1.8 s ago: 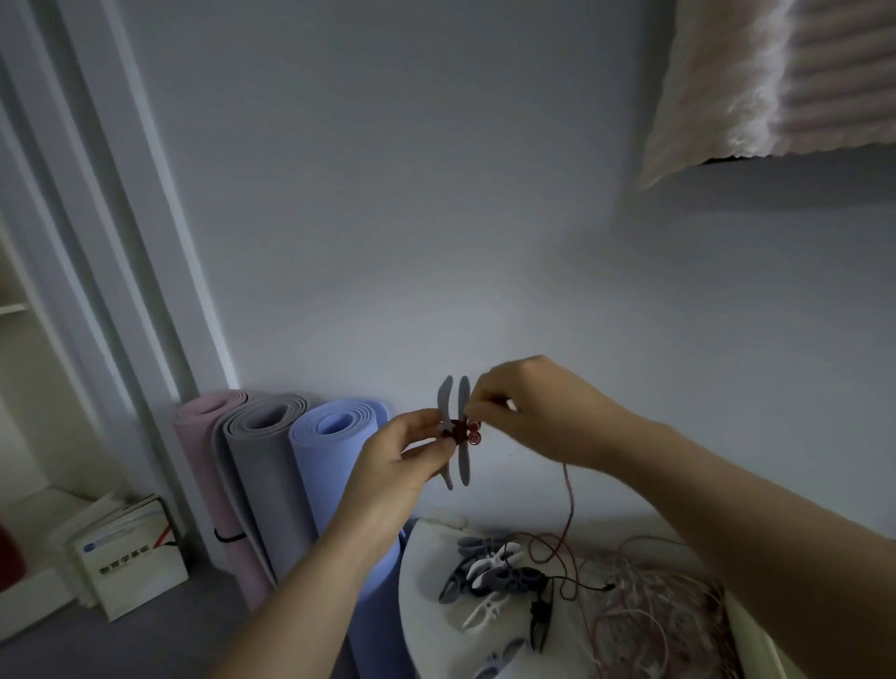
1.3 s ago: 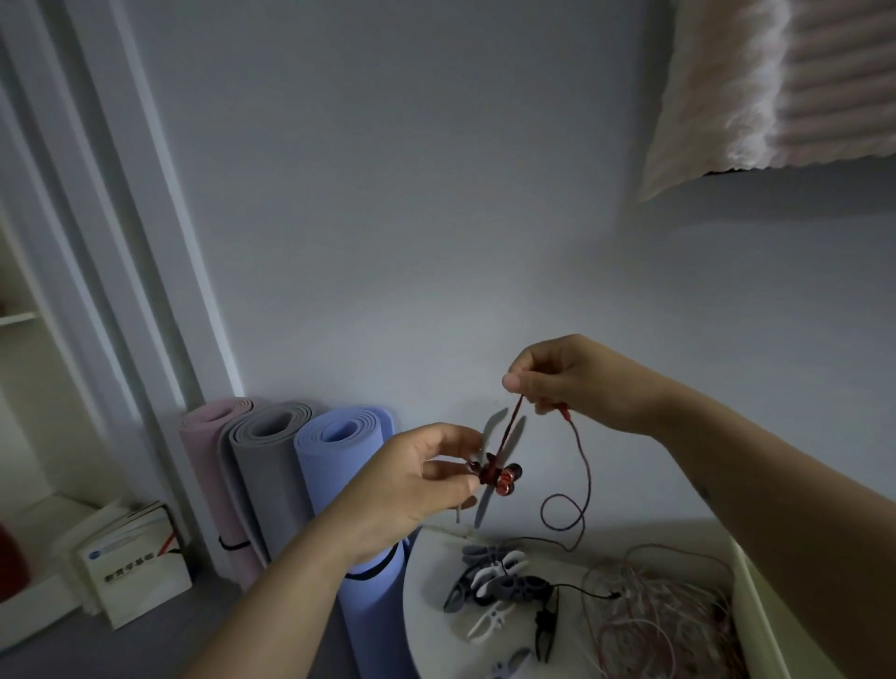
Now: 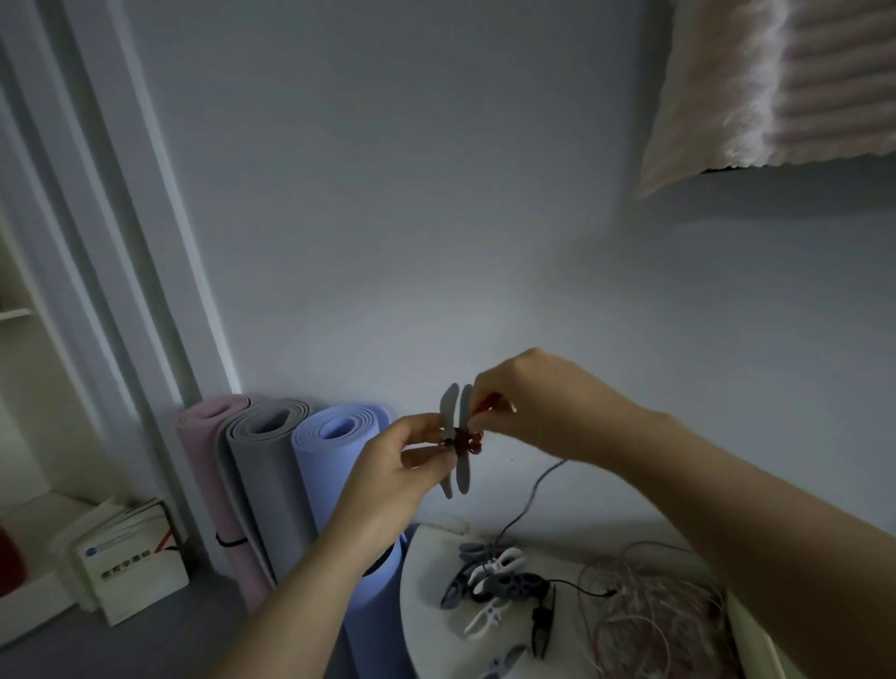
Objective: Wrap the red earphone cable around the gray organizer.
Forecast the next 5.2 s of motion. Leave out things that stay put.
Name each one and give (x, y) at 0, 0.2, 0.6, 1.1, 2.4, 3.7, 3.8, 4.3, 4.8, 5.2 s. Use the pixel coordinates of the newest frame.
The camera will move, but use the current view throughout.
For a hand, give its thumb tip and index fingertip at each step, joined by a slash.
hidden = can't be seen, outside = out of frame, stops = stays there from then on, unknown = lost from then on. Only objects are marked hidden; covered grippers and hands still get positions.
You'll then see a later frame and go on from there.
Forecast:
gray cable organizer: (455, 437) (469, 448) (483, 432) (422, 399) (449, 417) (421, 394) (418, 395) (422, 399) (414, 397) (420, 354)
red earphones: (466, 441) (479, 452) (494, 435) (432, 395) (456, 421) (431, 392) (428, 392) (430, 395) (422, 399) (429, 365)
left hand: (449, 448)/(451, 421) (460, 458)/(467, 425) (476, 459)/(484, 412) (427, 409)/(436, 391) (450, 431)/(450, 406) (423, 406)/(441, 389) (422, 406)/(441, 395) (427, 410)/(442, 397) (414, 412)/(413, 385) (412, 372)/(418, 342)
right hand: (464, 410)/(467, 408) (477, 412)/(481, 402) (496, 402)/(493, 414) (458, 457)/(445, 469) (462, 417)/(463, 431) (450, 450)/(444, 464) (452, 452)/(450, 465) (456, 442)/(487, 466) (482, 375)/(516, 410) (490, 395)/(500, 411)

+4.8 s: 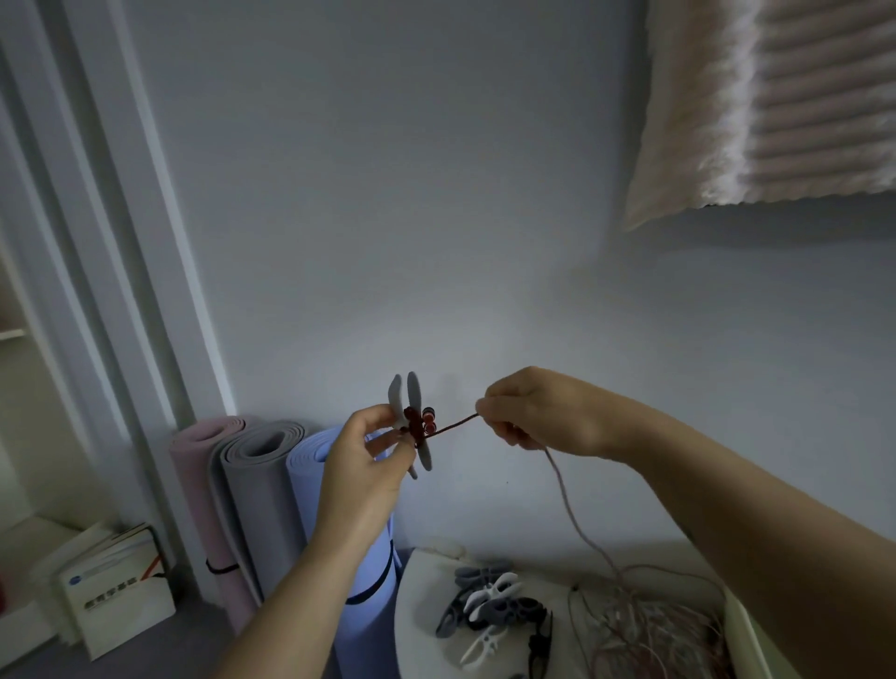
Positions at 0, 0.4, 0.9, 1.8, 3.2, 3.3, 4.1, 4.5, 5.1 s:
gray cable organizer: (410, 421) (416, 379) (444, 307) (469, 321) (420, 345) (409, 350) (484, 387) (419, 355) (454, 400)
red earphones: (419, 424) (425, 390) (455, 323) (479, 323) (431, 343) (417, 349) (493, 390) (427, 354) (463, 402)
left hand: (410, 436)/(409, 410) (409, 397)/(415, 369) (427, 329)/(442, 297) (467, 342)/(469, 299) (422, 361)/(427, 328) (409, 364)/(413, 334) (468, 406)/(478, 365) (418, 371)/(424, 341) (447, 413)/(452, 376)
right hand: (477, 400)/(510, 435) (484, 420)/(495, 436) (448, 365)/(447, 379) (458, 342)/(449, 371) (450, 391)/(447, 423) (438, 402)/(431, 428) (460, 315)/(482, 336) (449, 386)/(440, 418) (448, 347)/(455, 364)

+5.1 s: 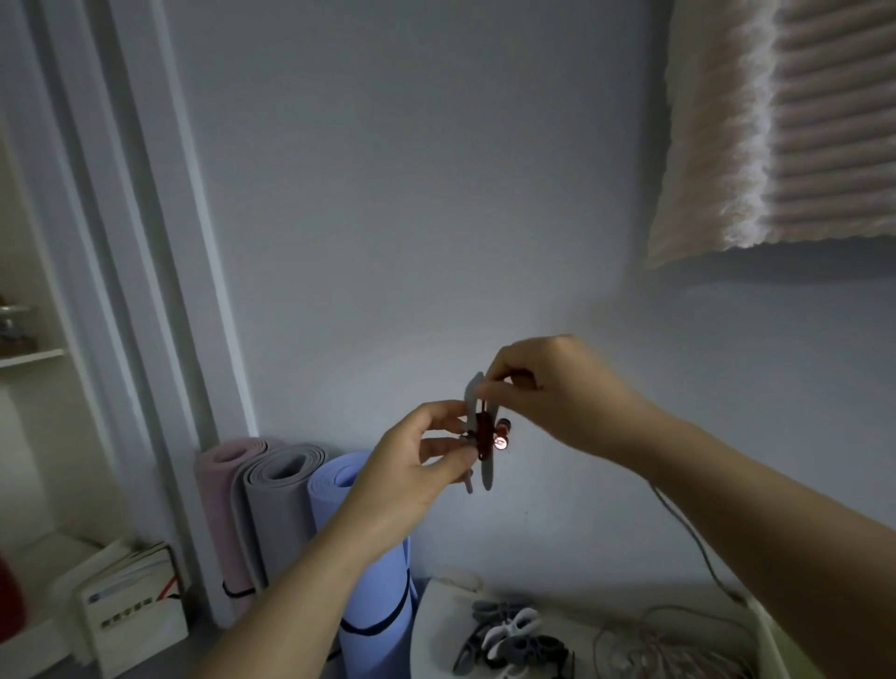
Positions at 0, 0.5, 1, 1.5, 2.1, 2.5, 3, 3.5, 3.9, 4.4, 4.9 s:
gray cable organizer: (479, 431) (501, 405) (427, 403) (494, 442) (420, 404) (467, 447) (435, 400) (449, 440) (452, 460) (447, 444) (451, 458)
red earphones: (489, 434) (511, 407) (435, 402) (502, 445) (427, 401) (475, 450) (443, 396) (458, 443) (466, 467) (460, 453) (467, 463)
left hand: (472, 444)/(477, 407) (495, 434)/(496, 384) (430, 420)/(424, 388) (488, 466)/(489, 419) (425, 420)/(415, 390) (461, 467)/(461, 426) (441, 426)/(436, 385) (447, 459)/(448, 421) (452, 465)/(471, 436) (465, 460)/(471, 431) (484, 464)/(485, 440)
right hand: (475, 380)/(481, 397) (497, 395)/(506, 421) (470, 433)/(456, 447) (471, 361)/(489, 383) (466, 443)/(450, 460) (477, 356)/(477, 371) (470, 439)/(463, 470) (464, 419)/(468, 428) (463, 435)/(478, 427) (475, 433)/(475, 432) (466, 428)/(462, 439)

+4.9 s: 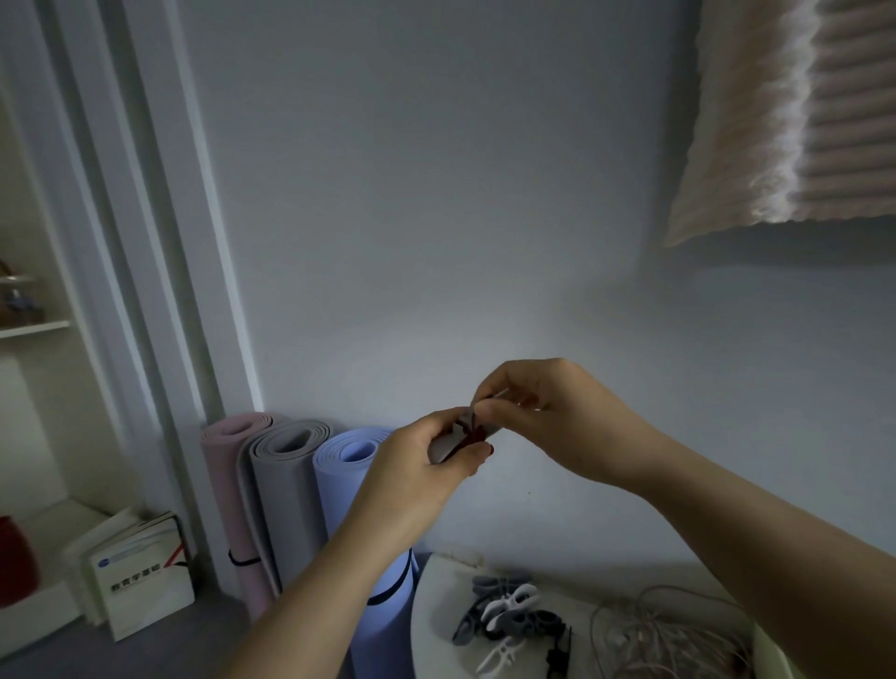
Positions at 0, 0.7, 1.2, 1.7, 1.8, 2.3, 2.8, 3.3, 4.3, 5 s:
gray cable organizer: (459, 433) (446, 411) (444, 408) (451, 421) (463, 421) (476, 440) (475, 450) (463, 443) (479, 436) (476, 407)
red earphones: (476, 438) (454, 414) (445, 409) (466, 423) (480, 426) (489, 458) (488, 469) (470, 465) (497, 450) (466, 404)
left hand: (493, 440)/(494, 416) (445, 414)/(460, 378) (443, 398)/(458, 382) (455, 414)/(456, 386) (462, 420)/(465, 383) (479, 456)/(490, 422) (480, 460)/(484, 412) (469, 451)/(478, 425) (497, 447)/(495, 403) (462, 404)/(468, 385)
right hand: (476, 402)/(472, 414) (478, 403)/(471, 416) (453, 436)/(445, 448) (466, 385)/(460, 394) (481, 359)/(477, 368) (478, 389)/(468, 392) (464, 420)/(456, 417) (477, 452)/(455, 437) (492, 439)/(486, 423) (465, 431)/(479, 362)

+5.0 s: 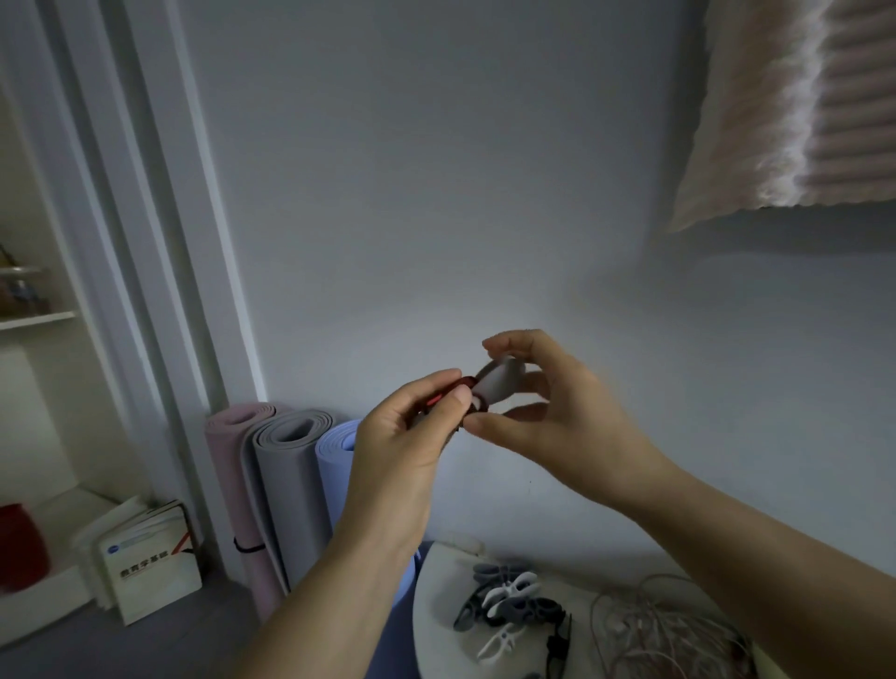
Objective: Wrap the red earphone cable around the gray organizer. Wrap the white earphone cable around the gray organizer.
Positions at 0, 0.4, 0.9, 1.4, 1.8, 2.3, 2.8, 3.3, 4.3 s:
gray cable organizer: (475, 393) (476, 379) (490, 378) (475, 382) (497, 400) (499, 420) (648, 486) outside outside
red earphones: (465, 391) (468, 376) (482, 374) (471, 381) (497, 400) (501, 421) (641, 482) outside outside
tangled pink cables: (654, 644) (654, 644) (654, 644) (654, 644) (654, 644) (654, 644) (654, 644) (654, 644) outside
left hand: (461, 391)/(467, 372) (462, 376)/(465, 355) (476, 371)/(478, 353) (462, 366)/(466, 362) (496, 399)/(509, 386) (508, 428)/(526, 406) (623, 507)/(622, 477) outside outside
right hand: (463, 417)/(479, 348) (469, 397)/(480, 324) (480, 394)/(492, 332) (478, 395)/(481, 314) (504, 404)/(507, 331) (507, 426)/(503, 346) (683, 484)/(694, 480) (894, 673)/(854, 616) outside

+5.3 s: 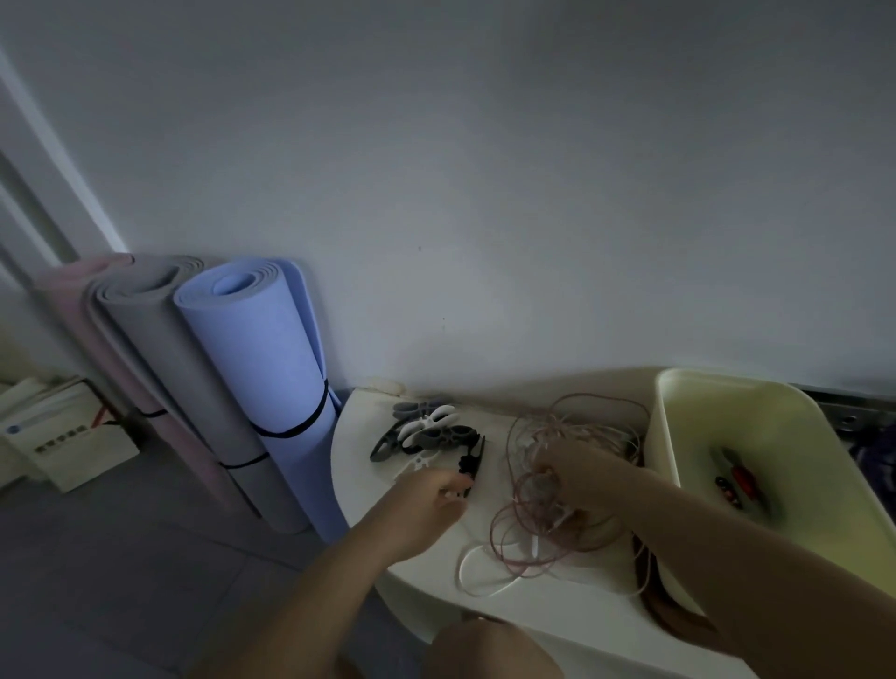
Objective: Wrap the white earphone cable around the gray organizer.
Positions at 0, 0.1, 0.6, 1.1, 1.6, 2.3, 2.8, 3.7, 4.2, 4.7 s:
white earphones: (525, 539) (525, 539) (522, 562) (530, 426) (589, 261) (621, 185) (648, 130) (607, 279) (579, 281) (573, 308)
tangled pink cables: (560, 497) (565, 496) (594, 462) (639, 487) stops
left hand: (464, 494)/(471, 469) (466, 510)/(477, 487) (478, 557)/(496, 547) (502, 383)/(518, 385) (490, 124)/(518, 109) outside (303, 51)/(393, 94) (360, 215)/(420, 242) (365, 228)/(413, 247) (412, 279)/(435, 268)
right hand: (556, 476)/(535, 473) (554, 451)/(551, 456) (610, 363)/(605, 383) (563, 390)/(541, 359) (557, 259)/(550, 283) (620, 234)/(611, 258) (647, 179)/(634, 211) (616, 251)/(597, 271) (585, 277)/(570, 306) (582, 308)/(570, 330)

